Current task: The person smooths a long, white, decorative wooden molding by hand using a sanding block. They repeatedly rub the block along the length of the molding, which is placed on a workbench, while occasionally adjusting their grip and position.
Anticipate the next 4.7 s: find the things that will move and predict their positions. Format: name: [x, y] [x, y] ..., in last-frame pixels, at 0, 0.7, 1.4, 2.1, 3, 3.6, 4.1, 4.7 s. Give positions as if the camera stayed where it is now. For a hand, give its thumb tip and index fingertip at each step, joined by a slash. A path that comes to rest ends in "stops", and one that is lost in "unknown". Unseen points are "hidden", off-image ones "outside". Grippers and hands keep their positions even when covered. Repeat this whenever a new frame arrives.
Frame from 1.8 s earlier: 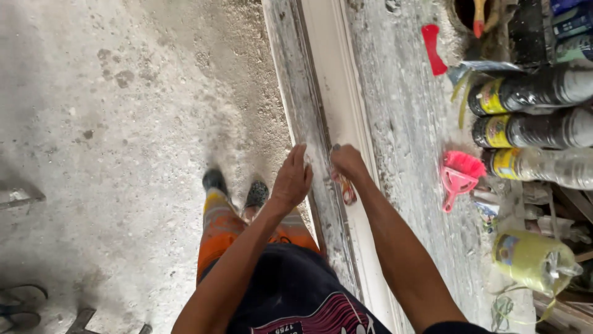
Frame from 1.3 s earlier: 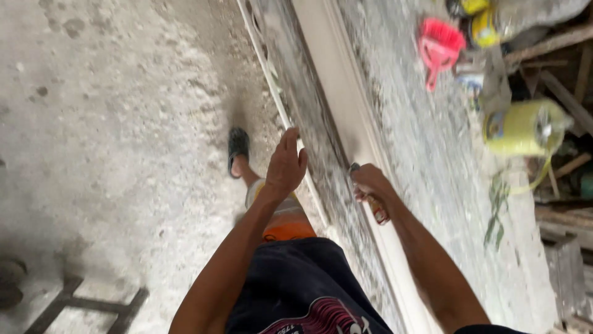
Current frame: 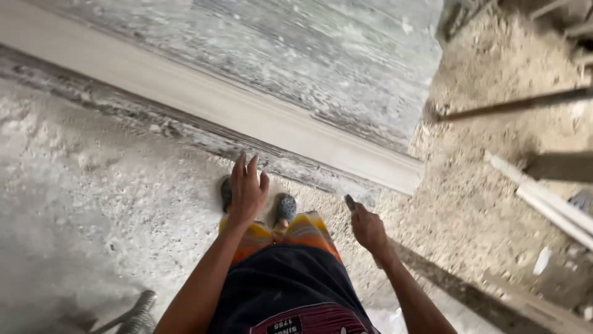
metal scraper with red patterned handle: [359, 219] [397, 232] [334, 230] [282, 191] [337, 206] [288, 114] [344, 125] [353, 129]
left hand: [263, 174]/[254, 155] [238, 178]/[230, 159] [249, 172]/[246, 151] [241, 166]/[239, 145] [232, 97]/[219, 77] [219, 61]/[203, 48] [219, 60]/[205, 47] [215, 63]/[201, 49]
right hand: [354, 213]/[356, 209] [399, 224]/[399, 218] [337, 225]/[332, 226] [293, 201]/[291, 195] [340, 196]/[346, 188] [278, 109]/[282, 101] [337, 120]/[344, 125] [347, 125]/[358, 126]

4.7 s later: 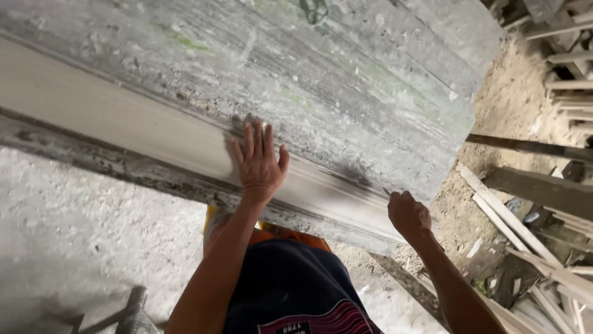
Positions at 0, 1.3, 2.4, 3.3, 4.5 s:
metal scraper with red patterned handle: [397, 203] [348, 201] [359, 188] [319, 171] [187, 104]
left hand: [283, 145]/[266, 124] [190, 133]/[147, 131] [189, 133]/[146, 131] [190, 132]/[147, 131] [137, 125]/[83, 122]
right hand: [392, 199]/[401, 199] [332, 178]/[331, 190] [355, 193]/[346, 181] [306, 174]/[298, 161] [167, 106]/[174, 98]

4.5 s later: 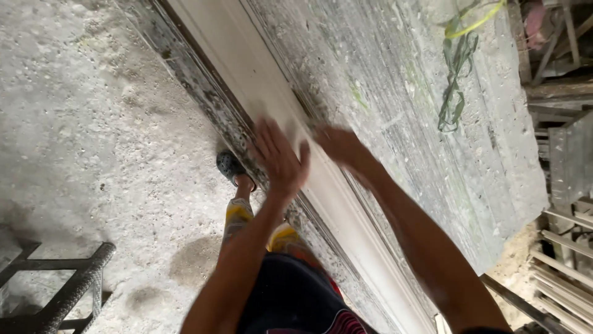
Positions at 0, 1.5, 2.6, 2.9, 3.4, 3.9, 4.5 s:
metal scraper with red patterned handle: [332, 143] outside outside outside outside outside outside
left hand: [305, 144]/[269, 120] [223, 18]/[185, 2] outside outside outside outside outside
right hand: [321, 138]/[320, 132] outside outside outside outside outside outside

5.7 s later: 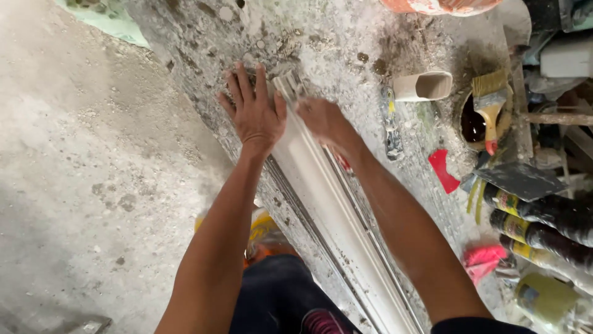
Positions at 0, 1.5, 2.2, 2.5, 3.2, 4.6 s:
metal scraper with red patterned handle: [324, 137] outside outside [247, 10] [211, 101] [301, 95]
left hand: [276, 90]/[257, 66] outside outside outside/[177, 6] outside [282, 67]/[280, 52]
right hand: [298, 107]/[299, 112] outside outside [232, 1]/outside [194, 91]/[203, 70] [299, 89]/[301, 104]

